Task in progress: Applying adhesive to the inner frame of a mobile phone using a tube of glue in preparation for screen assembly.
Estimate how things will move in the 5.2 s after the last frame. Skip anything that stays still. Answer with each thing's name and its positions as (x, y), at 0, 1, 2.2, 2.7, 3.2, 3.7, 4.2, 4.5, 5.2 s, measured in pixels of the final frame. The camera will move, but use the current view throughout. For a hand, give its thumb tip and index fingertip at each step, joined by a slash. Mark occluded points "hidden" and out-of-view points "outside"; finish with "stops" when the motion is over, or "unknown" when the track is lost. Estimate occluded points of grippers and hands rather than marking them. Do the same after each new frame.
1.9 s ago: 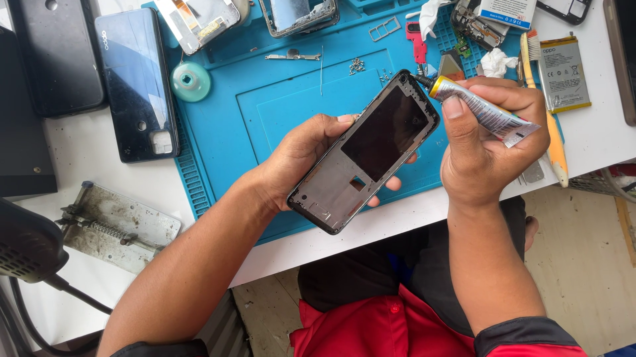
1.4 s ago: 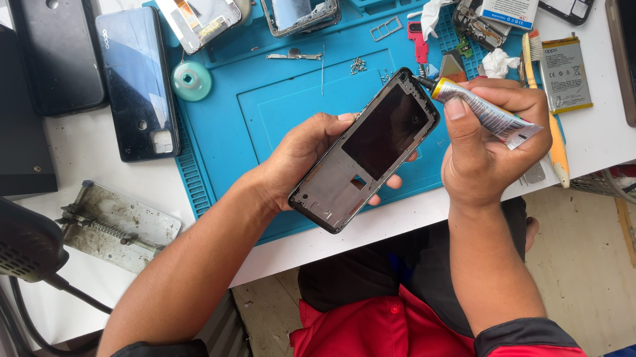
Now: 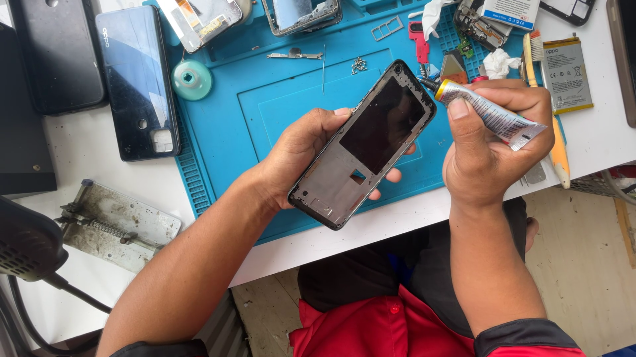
black and silver phone frame: (363, 145) (327, 108) (391, 143) (396, 163) (389, 151) (384, 152) (389, 173) stops
glue tube with yellow collar: (488, 114) (430, 140) (501, 110) (509, 112) (504, 107) (485, 107) (438, 129) (403, 117) (393, 115)
left hand: (349, 112)/(401, 120) (290, 96)/(324, 57) (346, 116)/(366, 104) (360, 132)/(375, 140) (345, 123)/(366, 132) (339, 123)/(360, 139) (350, 128)/(372, 152) (353, 132)/(356, 151) (354, 122)/(378, 147)
right hand: (460, 102)/(487, 102) (423, 155)/(413, 136) (489, 124)/(481, 103) (502, 126)/(492, 105) (497, 118)/(487, 102) (475, 116)/(470, 100) (406, 142)/(411, 124) (370, 136)/(380, 113) (363, 132)/(372, 112)

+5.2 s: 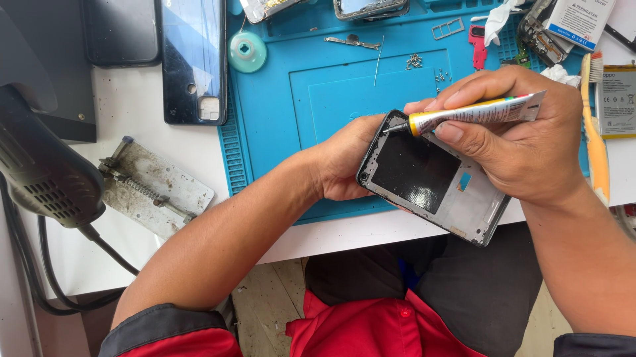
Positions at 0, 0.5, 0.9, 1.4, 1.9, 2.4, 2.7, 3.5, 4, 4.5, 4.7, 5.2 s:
glue tube with yellow collar: (471, 114) (470, 113) (471, 112) (474, 110) (479, 108) (483, 115) (472, 119) (477, 112) (483, 117) (484, 129) (484, 132) (488, 134)
left hand: (411, 119)/(432, 147) (415, 112)/(433, 147) (415, 115)/(428, 148) (413, 121)/(425, 150) (412, 120)/(426, 150) (415, 117)/(424, 150) (415, 116)/(435, 149) (413, 124)/(430, 150) (415, 118)/(439, 146) (413, 100)/(441, 146) (411, 99)/(442, 142) (410, 96)/(442, 142)
right hand: (435, 128)/(447, 108) (437, 125)/(450, 103) (436, 122)/(450, 102) (439, 114)/(456, 101) (448, 108)/(462, 96) (450, 118)/(468, 104) (440, 123)/(457, 105) (445, 111)/(461, 100) (451, 111)/(470, 102) (453, 118)/(468, 110) (453, 119)/(472, 115) (461, 122)/(475, 117)

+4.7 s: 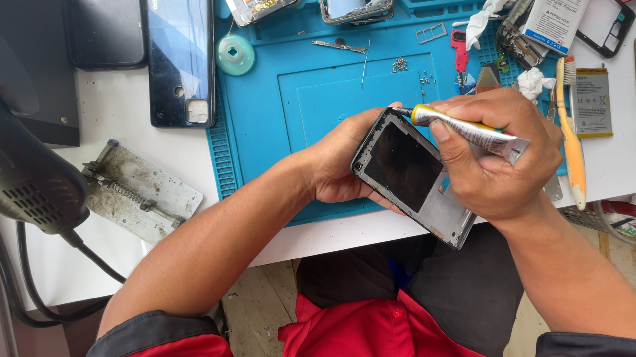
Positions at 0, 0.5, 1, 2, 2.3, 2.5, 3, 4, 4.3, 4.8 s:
glue tube with yellow collar: (468, 131) (471, 133) (477, 135) (489, 144) (492, 147) (494, 149) (500, 153) (512, 162) (515, 165) (520, 170)
right hand: (438, 119)/(457, 115) (446, 121)/(460, 116) (450, 120)/(464, 118) (460, 128)/(477, 127) (462, 130)/(484, 130) (465, 133)/(487, 133) (472, 137)/(493, 136) (483, 147)/(504, 147) (485, 150)/(506, 150) (491, 153)/(512, 156)

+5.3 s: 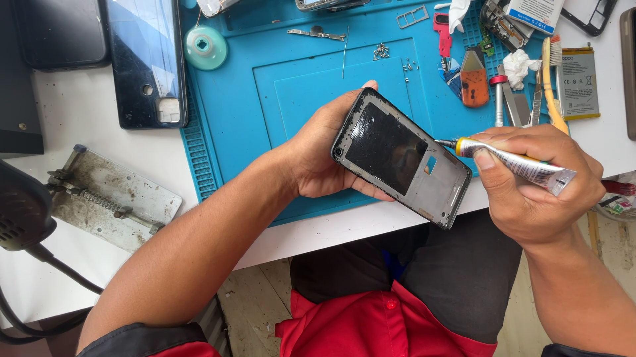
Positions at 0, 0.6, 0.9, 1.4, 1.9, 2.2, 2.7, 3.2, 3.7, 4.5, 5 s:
black and silver phone frame: (402, 158) (402, 157) (402, 157) (401, 155) (401, 155) (401, 156) (401, 156) (402, 156) (401, 156) (403, 149) (400, 115)
glue tube with yellow collar: (513, 162) (517, 165) (522, 167) (528, 171) (536, 174) (538, 175) (542, 178) (546, 181) (548, 183) (570, 161) (566, 132)
left hand: (371, 82)/(407, 134) (371, 81)/(405, 132) (370, 81)/(406, 133) (370, 82)/(407, 135) (368, 80)/(403, 134) (368, 78)/(404, 135) (367, 79)/(404, 136) (368, 79)/(403, 133) (367, 78)/(403, 133) (360, 72)/(402, 127) (337, 49)/(395, 86)
right hand: (481, 145)/(500, 147) (487, 148)/(506, 149) (492, 151)/(511, 154) (498, 157)/(518, 157) (504, 158)/(525, 161) (507, 161)/(526, 162) (511, 163)/(528, 164) (516, 166)/(535, 165) (519, 169)/(536, 169) (562, 168)/(561, 155) (582, 136)/(566, 126)

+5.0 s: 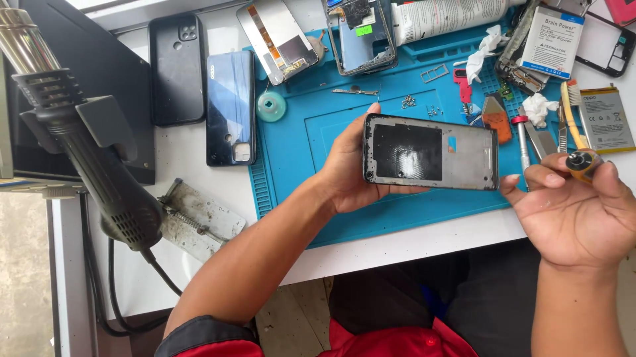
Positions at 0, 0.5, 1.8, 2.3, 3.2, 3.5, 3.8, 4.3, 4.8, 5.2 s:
black and silver phone frame: (430, 153) (420, 124) (388, 138) (389, 143) (395, 158) (400, 166) (402, 175) stops
glue tube with yellow collar: (588, 165) (540, 190) (502, 171) (501, 171) (518, 173) (529, 121) (495, 136) (474, 130) (468, 129) (473, 128)
left hand: (375, 104)/(425, 130) (356, 114)/(401, 98) (349, 93)/(409, 101) (354, 101)/(413, 107) (367, 105)/(428, 119) (380, 111)/(435, 132) (390, 121)/(434, 149) (394, 122)/(429, 147) (394, 120)/(428, 147) (393, 120)/(429, 141)
right hand: (604, 168)/(587, 159) (550, 195)/(537, 187) (515, 176)/(504, 163) (512, 175)/(504, 164) (516, 181)/(514, 166) (491, 118)/(518, 104) (471, 129)/(496, 120) (452, 124)/(470, 117) (446, 122)/(462, 116) (451, 118)/(467, 115)

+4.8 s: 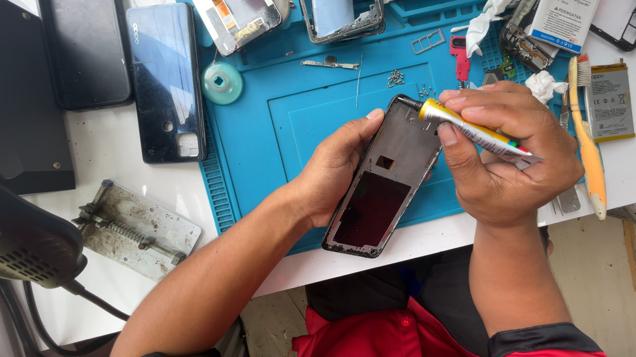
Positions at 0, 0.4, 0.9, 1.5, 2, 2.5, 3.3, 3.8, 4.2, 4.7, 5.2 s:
glue tube with yellow collar: (474, 132) (481, 131) (478, 132) (481, 136) (488, 136) (495, 136) (503, 135) (507, 135) (510, 134) (512, 135) (513, 139)
left hand: (379, 110)/(419, 143) (378, 110)/(420, 136) (377, 111)/(420, 138) (380, 109)/(420, 143) (377, 109)/(419, 141) (375, 107)/(421, 137) (368, 104)/(419, 129) (365, 102)/(419, 126) (362, 99)/(422, 125) stops
right hand: (446, 121)/(468, 115) (453, 116)/(473, 113) (450, 119)/(472, 114) (456, 125)/(477, 119) (462, 122)/(477, 120) (467, 119)/(483, 117) (473, 114)/(487, 115) (477, 115)/(494, 115) (481, 116)/(498, 114) (481, 118)/(499, 118) (481, 121)/(500, 119)

